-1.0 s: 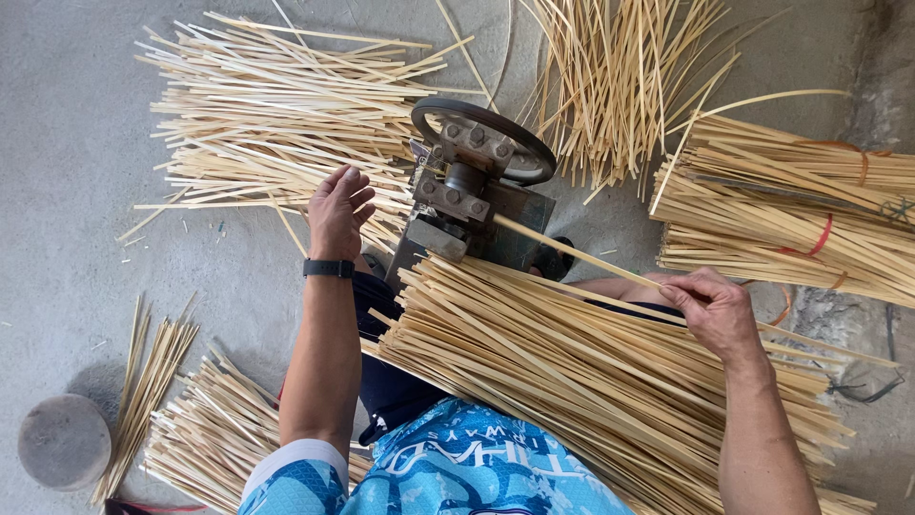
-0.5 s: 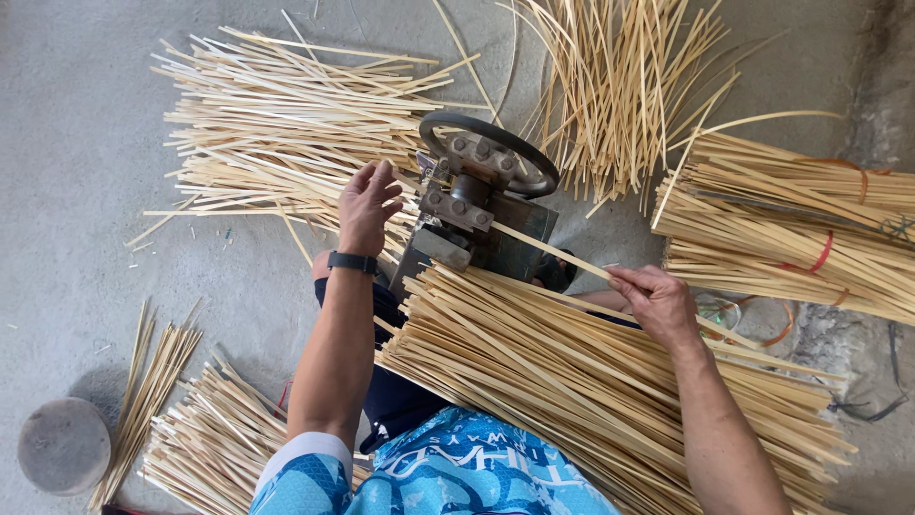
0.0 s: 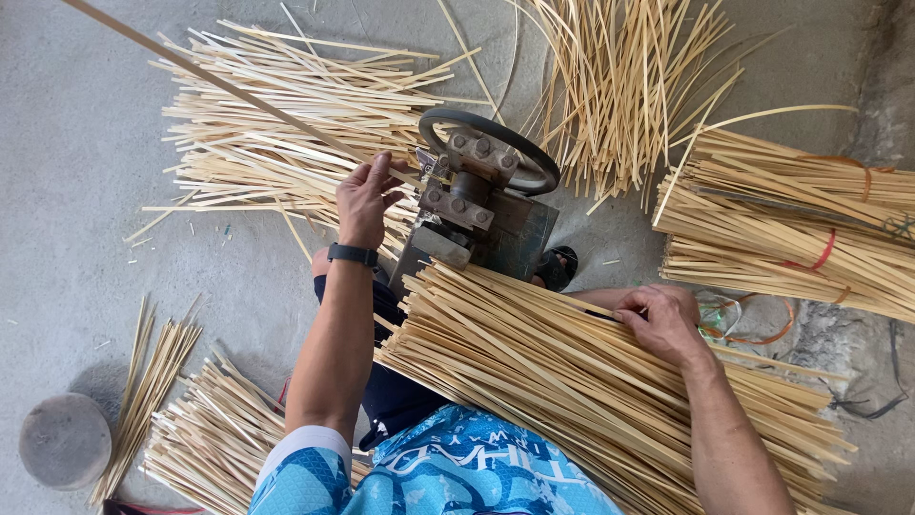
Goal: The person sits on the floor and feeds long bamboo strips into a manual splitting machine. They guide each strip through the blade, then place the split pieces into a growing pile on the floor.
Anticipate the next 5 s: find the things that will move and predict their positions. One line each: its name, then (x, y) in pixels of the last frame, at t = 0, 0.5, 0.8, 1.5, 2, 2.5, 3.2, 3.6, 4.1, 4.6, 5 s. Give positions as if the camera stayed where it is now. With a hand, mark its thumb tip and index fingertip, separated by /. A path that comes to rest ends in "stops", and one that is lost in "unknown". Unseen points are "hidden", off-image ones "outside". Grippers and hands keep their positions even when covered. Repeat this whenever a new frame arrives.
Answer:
long thin bamboo strip: (243, 94) (288, 120) (305, 121) (311, 131) (314, 138) (330, 145) (339, 132) (293, 135) (333, 141) (349, 143) (298, 155)
long thin bamboo strip: hidden hidden hidden (703, 336) (725, 337) (708, 307) (339, 135) (259, 112) (330, 138) (349, 148) (295, 152)
long thin bamboo strip: hidden hidden hidden hidden hidden hidden hidden (666, 317) (659, 290) (337, 134) (287, 145)
left hand: (380, 157)/(392, 157) (319, 147)/(334, 140) (327, 154)/(343, 149) (328, 158)/(345, 157) (330, 167)/(345, 165) (340, 163)/(359, 168) (371, 151)/(391, 151) (312, 132)/(337, 134) (371, 153)/(381, 156) (371, 147)/(393, 145) (308, 139)/(336, 139)
right hand: (614, 316)/(616, 311) (625, 326)/(628, 322) (626, 332)/(630, 322) (649, 326)/(646, 315) (647, 327)/(646, 315) (675, 294)/(681, 288) (603, 327)/(606, 317) (646, 320)/(642, 306) (609, 275)/(610, 262) (599, 321)/(600, 315) (635, 311)/(633, 305)

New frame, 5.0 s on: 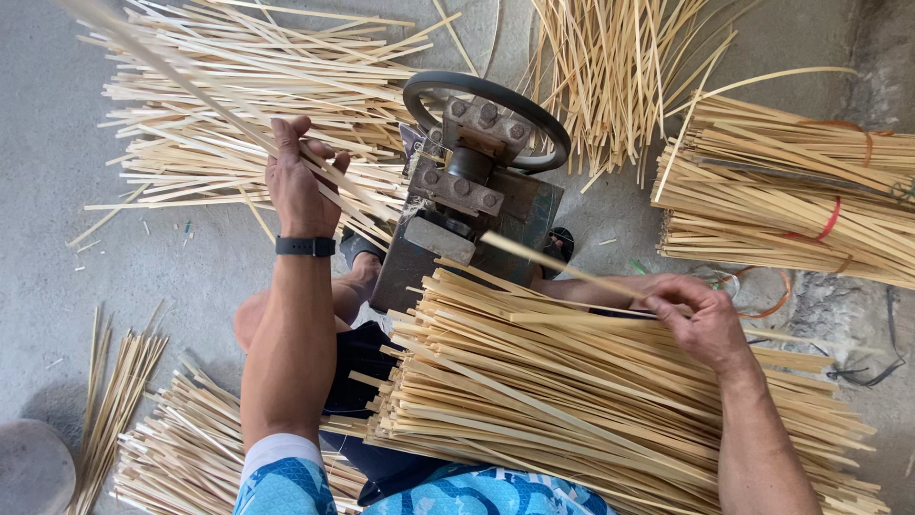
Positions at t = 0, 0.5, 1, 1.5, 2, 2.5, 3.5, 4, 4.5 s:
long thin bamboo strip: (265, 140) (291, 122) (310, 123) (319, 132) (306, 120) (296, 126) (245, 127) (254, 117) (260, 111)
long thin bamboo strip: (260, 137) (294, 122) (313, 126) (321, 135) (310, 123) (301, 129) (250, 130) (260, 121) (264, 114)
long thin bamboo strip: (250, 129) (313, 120) (319, 121) (327, 130) (316, 118) (311, 125) (258, 127) (267, 117) (270, 107)
long thin bamboo strip: (679, 308) (707, 282) (553, 217) hidden hidden hidden hidden hidden hidden
long thin bamboo strip: hidden hidden (640, 305) (642, 308) (682, 270) (379, 149) (278, 107) (292, 92) (305, 93)
long thin bamboo strip: hidden hidden hidden hidden (644, 311) (644, 311) (683, 288) (705, 287) (627, 247)
left hand: (275, 121)/(308, 120) (338, 129)/(350, 145) (352, 132)/(354, 143) (351, 128)/(355, 145) (354, 131)/(363, 142) (347, 130)/(357, 137) (264, 115)/(296, 119) (288, 113)/(313, 121) (303, 110)/(324, 121)
right hand: (647, 301)/(644, 294) (662, 275)/(660, 260) (618, 289)/(624, 266) (636, 322)/(635, 314) (576, 242)/(579, 232) (618, 278)/(619, 261) (612, 262)/(613, 251) (609, 255)/(610, 246) (582, 243)/(583, 221)

